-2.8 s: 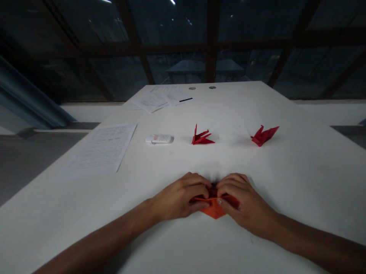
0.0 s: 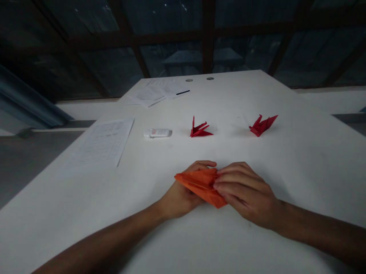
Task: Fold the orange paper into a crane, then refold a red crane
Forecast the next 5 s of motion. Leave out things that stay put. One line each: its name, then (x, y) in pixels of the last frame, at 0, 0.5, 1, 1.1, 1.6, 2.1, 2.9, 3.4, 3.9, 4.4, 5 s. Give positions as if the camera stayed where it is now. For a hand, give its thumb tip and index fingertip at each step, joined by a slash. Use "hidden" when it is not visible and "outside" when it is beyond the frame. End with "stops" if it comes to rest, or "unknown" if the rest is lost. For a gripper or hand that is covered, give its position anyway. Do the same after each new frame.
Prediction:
orange paper crane: (204, 186) (201, 180) (202, 176) (206, 178) (210, 179) (211, 177) (213, 178) (214, 177) (216, 176) (213, 181) (217, 183)
left hand: (215, 197)/(217, 174) (217, 191)/(219, 175) (213, 186)/(214, 169) (213, 187)/(215, 171) (216, 183)/(209, 169) (212, 179)/(199, 160) (213, 192)/(200, 158) (214, 194)/(214, 192) (211, 185)/(213, 167) (211, 187)/(213, 178) (216, 194)/(217, 185)
right hand: (223, 192)/(213, 193) (226, 192)/(217, 196) (222, 190)/(216, 186) (223, 184)/(220, 181) (220, 184)/(222, 180) (221, 185)/(220, 182) (228, 179)/(224, 184) (222, 193)/(216, 190) (221, 182)/(217, 168) (221, 185)/(217, 185) (222, 182)/(221, 185)

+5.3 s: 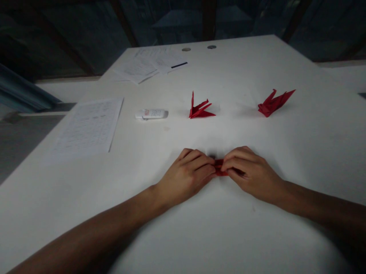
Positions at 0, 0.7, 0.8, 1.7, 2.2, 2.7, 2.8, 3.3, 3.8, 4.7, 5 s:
orange paper crane: (220, 167) (216, 166) (214, 163) (204, 151) (203, 170) (211, 205) (212, 204) (221, 203) (219, 194) (216, 169) (215, 167)
left hand: (215, 177)/(217, 173) (214, 174)/(216, 160) (212, 169)/(205, 146) (217, 165)/(214, 155) (215, 174)/(211, 166) (208, 191)/(211, 195) (209, 192)/(213, 193) (209, 193)/(210, 196) (212, 191)/(210, 190) (215, 164)/(206, 153) (212, 160)/(208, 151)
right hand: (227, 166)/(223, 172) (223, 171)/(220, 172) (224, 167)/(221, 168) (226, 164)/(224, 163) (229, 171)/(226, 176) (234, 191)/(230, 200) (234, 188)/(229, 197) (231, 180)/(226, 189) (231, 185)/(229, 191) (221, 166)/(224, 165) (219, 161)/(223, 162)

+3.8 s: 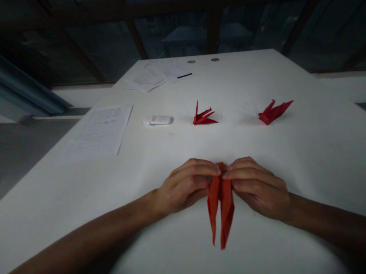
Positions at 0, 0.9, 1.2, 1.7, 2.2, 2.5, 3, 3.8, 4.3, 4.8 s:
orange paper crane: (221, 196) (218, 173) (217, 171) (221, 174) (216, 170) (221, 170) (217, 174) (219, 163) (216, 159) (220, 152)
left hand: (214, 194)/(213, 192) (217, 168)/(208, 157) (214, 164)/(210, 155) (217, 177)/(217, 163) (216, 170)/(214, 167) (218, 167)/(215, 165) (216, 162)/(209, 144) (218, 175)/(221, 155) (208, 170)/(219, 162) (214, 173)/(218, 161)
right hand: (233, 188)/(230, 193) (223, 170)/(226, 169) (221, 166)/(225, 167) (225, 162)/(227, 169) (224, 173)/(221, 169) (224, 165)/(226, 160) (221, 167)/(219, 150) (226, 170)/(221, 162) (226, 175)/(219, 168) (226, 165)/(229, 153)

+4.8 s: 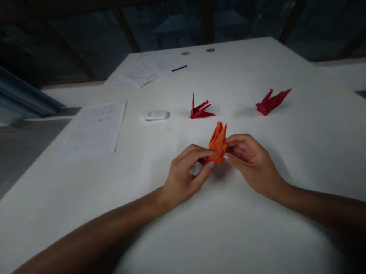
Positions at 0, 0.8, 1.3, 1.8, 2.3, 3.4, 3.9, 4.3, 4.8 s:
orange paper crane: (218, 144) (216, 169) (225, 175) (230, 174) (224, 154) (216, 181) (210, 150) (212, 148) (215, 156)
left hand: (212, 165)/(216, 153) (214, 169)/(212, 162) (216, 173)/(216, 171) (220, 186)/(221, 173) (220, 179)/(218, 169) (213, 175)/(213, 170) (216, 165)/(208, 155) (215, 160)/(209, 156) (213, 158)/(209, 165)
right hand: (224, 156)/(227, 144) (226, 161)/(226, 161) (228, 165)/(227, 164) (226, 171)/(225, 165) (221, 163)/(226, 160) (228, 169)/(226, 170) (219, 172)/(219, 164) (221, 161)/(220, 162) (220, 161)/(217, 152)

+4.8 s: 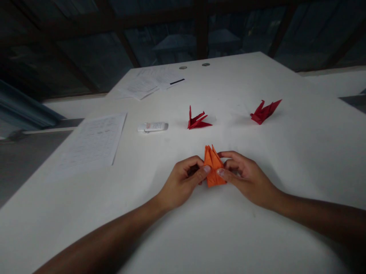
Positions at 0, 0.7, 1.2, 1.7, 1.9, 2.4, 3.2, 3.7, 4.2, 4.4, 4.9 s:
orange paper crane: (213, 167) (214, 171) (211, 176) (211, 175) (211, 173) (212, 173) (212, 174) (215, 171) (210, 162) (204, 151) (203, 148)
left hand: (211, 169)/(207, 176) (213, 171)/(209, 156) (210, 171)/(211, 158) (210, 171)/(209, 160) (210, 171)/(208, 160) (208, 172)/(207, 161) (207, 169)/(209, 165) (212, 182)/(209, 172) (199, 162)/(199, 162) (188, 152)/(187, 152) (185, 150)/(183, 150)
right hand: (218, 172)/(214, 162) (217, 173)/(222, 174) (224, 166)/(221, 160) (224, 165)/(223, 164) (224, 164)/(220, 162) (223, 165)/(221, 163) (223, 162)/(220, 165) (221, 172)/(223, 177) (226, 161)/(228, 167) (230, 151)/(233, 158) (231, 147)/(237, 154)

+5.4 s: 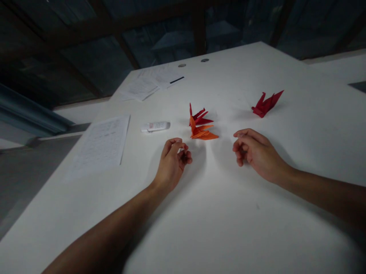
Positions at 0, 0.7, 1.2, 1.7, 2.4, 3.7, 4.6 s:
orange paper crane: (200, 131) (201, 131) (187, 121) (180, 124) stops
red paper crane: (200, 119) (200, 119) (200, 119) (200, 119) (207, 116) (224, 149) (227, 152)
left hand: (185, 142)/(181, 142) (200, 156)/(203, 138) (190, 141)/(181, 126) (180, 139)/(174, 134) (208, 130)/(201, 114) (225, 144)/(222, 149) (227, 146)/(224, 150)
right hand: (237, 139)/(237, 138) (226, 156)/(225, 153) (259, 118)/(265, 106) (264, 112)/(268, 105) (239, 135)/(233, 131) (235, 142)/(232, 142) (235, 137)/(232, 139)

